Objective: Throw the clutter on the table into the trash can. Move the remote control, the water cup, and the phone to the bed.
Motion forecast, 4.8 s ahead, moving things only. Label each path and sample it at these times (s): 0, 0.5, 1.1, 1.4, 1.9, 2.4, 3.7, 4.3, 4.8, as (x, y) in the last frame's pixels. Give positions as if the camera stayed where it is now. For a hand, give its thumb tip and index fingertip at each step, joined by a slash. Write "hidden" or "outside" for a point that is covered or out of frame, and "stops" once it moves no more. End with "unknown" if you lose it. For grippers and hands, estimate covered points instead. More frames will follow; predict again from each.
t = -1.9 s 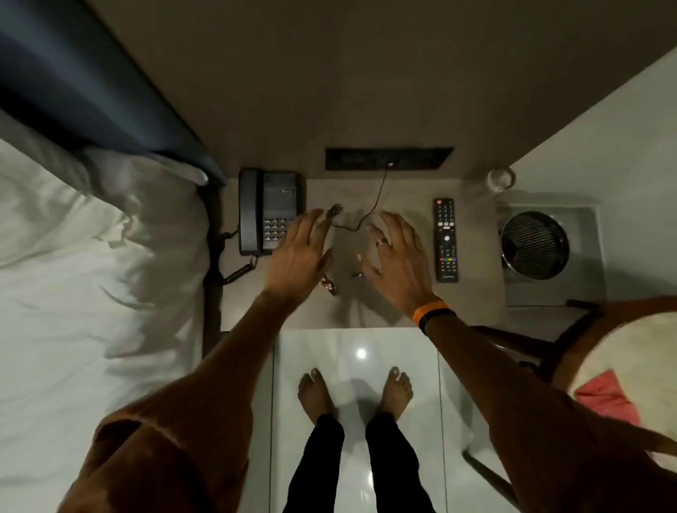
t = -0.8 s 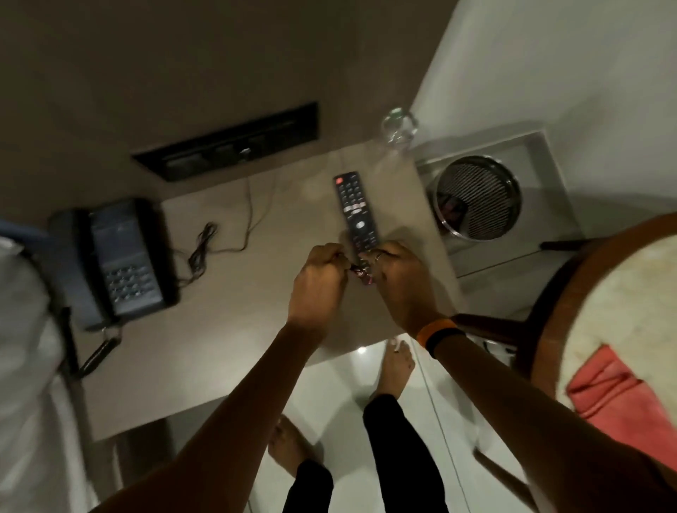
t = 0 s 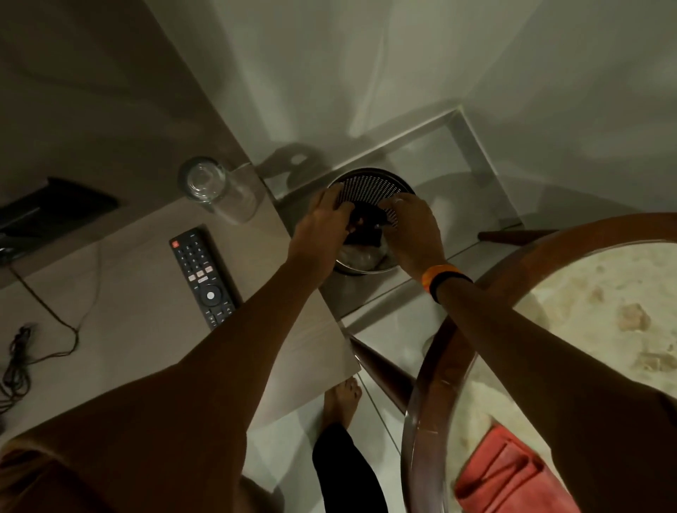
black remote control: (205, 283) (213, 289) (204, 301) (108, 401) outside outside hidden hidden outside
clear drinking glass: (219, 190) (219, 190) (212, 217) (128, 330) outside outside hidden hidden outside
left hand: (346, 230)/(346, 210) (225, 275)/(173, 259) (210, 290)/(149, 257) (96, 396)/(3, 375) outside outside outside outside outside
right hand: (389, 223)/(381, 205) (279, 243)/(290, 204) (180, 247)/(222, 207) (104, 380)/(137, 323) outside outside outside outside outside

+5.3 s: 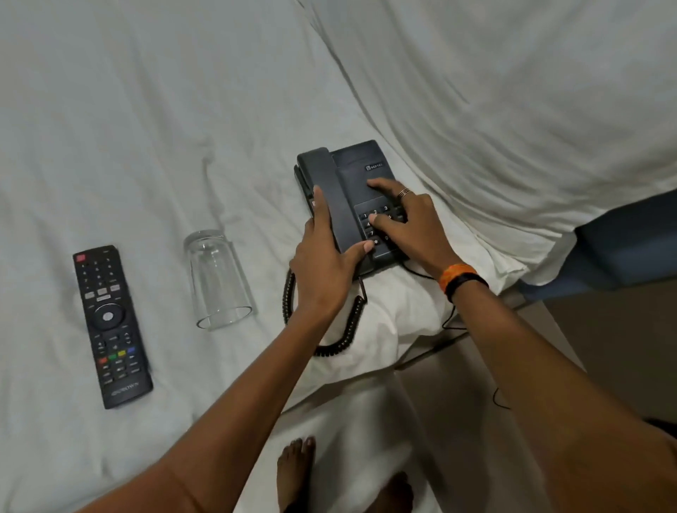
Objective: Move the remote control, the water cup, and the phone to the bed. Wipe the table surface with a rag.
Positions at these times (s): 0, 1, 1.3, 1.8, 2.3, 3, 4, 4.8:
black corded desk phone: (354, 208) hidden hidden hidden hidden (384, 253) hidden hidden
coral red rag: hidden outside outside outside outside (459, 442) (567, 361) outside
left hand: (374, 238)/(313, 181) outside/(560, 462) outside outside outside (435, 437)/(443, 393) (540, 359)/(553, 341) outside/(473, 496)
right hand: (369, 220)/(366, 184) outside outside outside outside (456, 461)/(466, 426) (549, 380)/(558, 355) outside

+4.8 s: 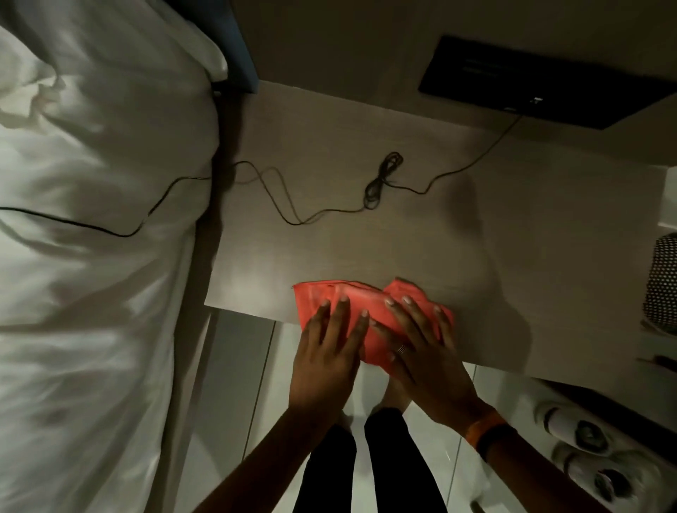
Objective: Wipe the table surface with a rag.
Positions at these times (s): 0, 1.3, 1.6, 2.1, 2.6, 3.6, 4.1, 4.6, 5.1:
coral red rag: (372, 319) (491, 166) (443, 280) (484, 318) (566, 177) (570, 351) (594, 391) (562, 304) (391, 289)
left hand: (356, 365)/(359, 317) (461, 187)/(465, 157) (409, 312)/(419, 273) (449, 345)/(464, 305) (541, 189)/(557, 157) (523, 371)/(542, 352) (581, 343)/(576, 338) (523, 343)/(533, 311) (343, 345)/(362, 310)
right hand: (386, 356)/(379, 319) (499, 202)/(482, 167) (454, 307)/(441, 272) (502, 339)/(489, 305) (577, 213)/(571, 172) (581, 388)/(567, 347) (617, 353)/(601, 349) (545, 346)/(546, 314) (385, 343)/(385, 305)

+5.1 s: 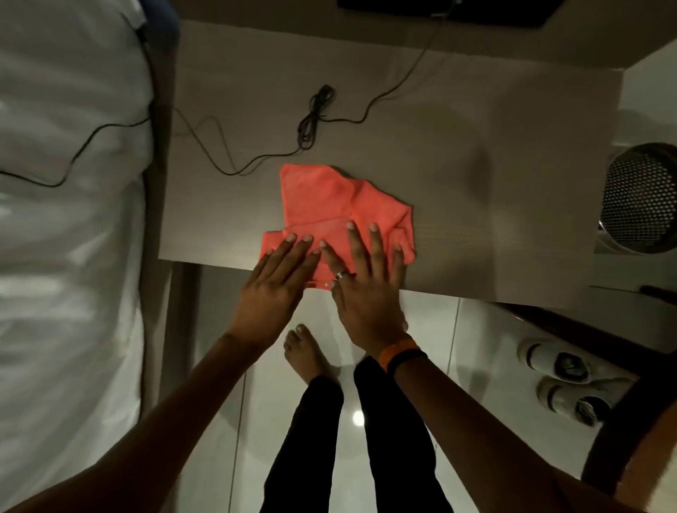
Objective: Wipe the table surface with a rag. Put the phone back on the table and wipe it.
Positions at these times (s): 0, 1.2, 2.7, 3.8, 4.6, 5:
black corded desk phone: hidden outside (238, 101) (245, 79) stops
coral red rag: (338, 225) (360, 220) (360, 220) (353, 242) (223, 44) (216, 94)
left hand: (299, 287)/(312, 250) outside (211, 143)/(187, 87) (322, 255)/(328, 232) (211, 142)/(182, 41) (202, 145)/(192, 118)
right hand: (335, 279)/(331, 241) outside (281, 161)/(289, 130) (330, 252)/(329, 235) (205, 130)/(195, 22) (226, 140)/(205, 97)

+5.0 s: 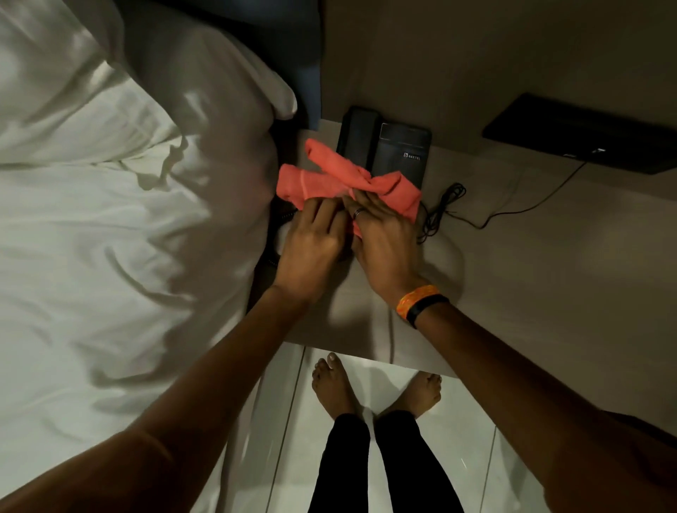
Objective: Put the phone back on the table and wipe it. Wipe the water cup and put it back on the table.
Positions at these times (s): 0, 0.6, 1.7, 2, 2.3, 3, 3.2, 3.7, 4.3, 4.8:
clear drinking glass: outside outside outside outside outside outside outside outside (204, 384) (421, 325)
coral red rag: (349, 190) (384, 134) (394, 195) (445, 274) (460, 319) (473, 330) (473, 330) (473, 330) (473, 330) (467, 327)
left hand: (340, 240)/(337, 216) (386, 197)/(378, 138) (389, 217)/(380, 204) (435, 319)/(437, 296) (448, 374)/(451, 333) (270, 377)/(205, 349) outside outside (174, 406)/(125, 363) (418, 324)/(402, 298)
right hand: (362, 237)/(352, 200) (387, 207)/(405, 138) (423, 220)/(399, 209) (465, 319)/(455, 298) (479, 367)/(473, 332) (295, 372)/(274, 314) outside outside (211, 397)/(197, 329) (460, 362)/(450, 323)

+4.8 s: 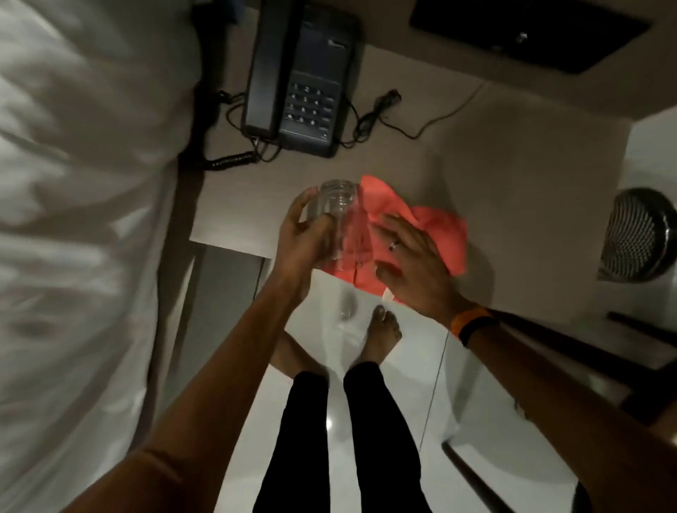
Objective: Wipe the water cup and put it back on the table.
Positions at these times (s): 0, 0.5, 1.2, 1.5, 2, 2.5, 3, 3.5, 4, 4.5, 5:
clear drinking glass: (343, 224) (365, 231) (385, 226) (394, 223) (406, 221) (414, 245) (412, 252) (403, 259) (342, 260) (417, 241) (620, 151)
coral red rag: (397, 237) (394, 238) (401, 248) (417, 252) (414, 269) (433, 252) (430, 250) (425, 244) (406, 226) (398, 241) (398, 241)
left hand: (332, 214)/(322, 193) (377, 212)/(367, 205) (400, 221)/(387, 214) (410, 217)/(391, 208) (427, 223)/(407, 217) (443, 243)/(411, 228) (410, 233)/(422, 234) (412, 232)/(420, 233) (335, 209)/(331, 221) (430, 230)/(418, 209) (633, 174)/(612, 121)
right hand: (380, 260)/(373, 225) (407, 219)/(400, 203) (423, 234)/(412, 224) (434, 233)/(413, 239) (446, 237)/(416, 246) (453, 231)/(431, 229) (443, 238)/(426, 235) (433, 238)/(415, 239) (419, 255)/(412, 225) (447, 240)/(442, 219) (601, 176)/(647, 136)

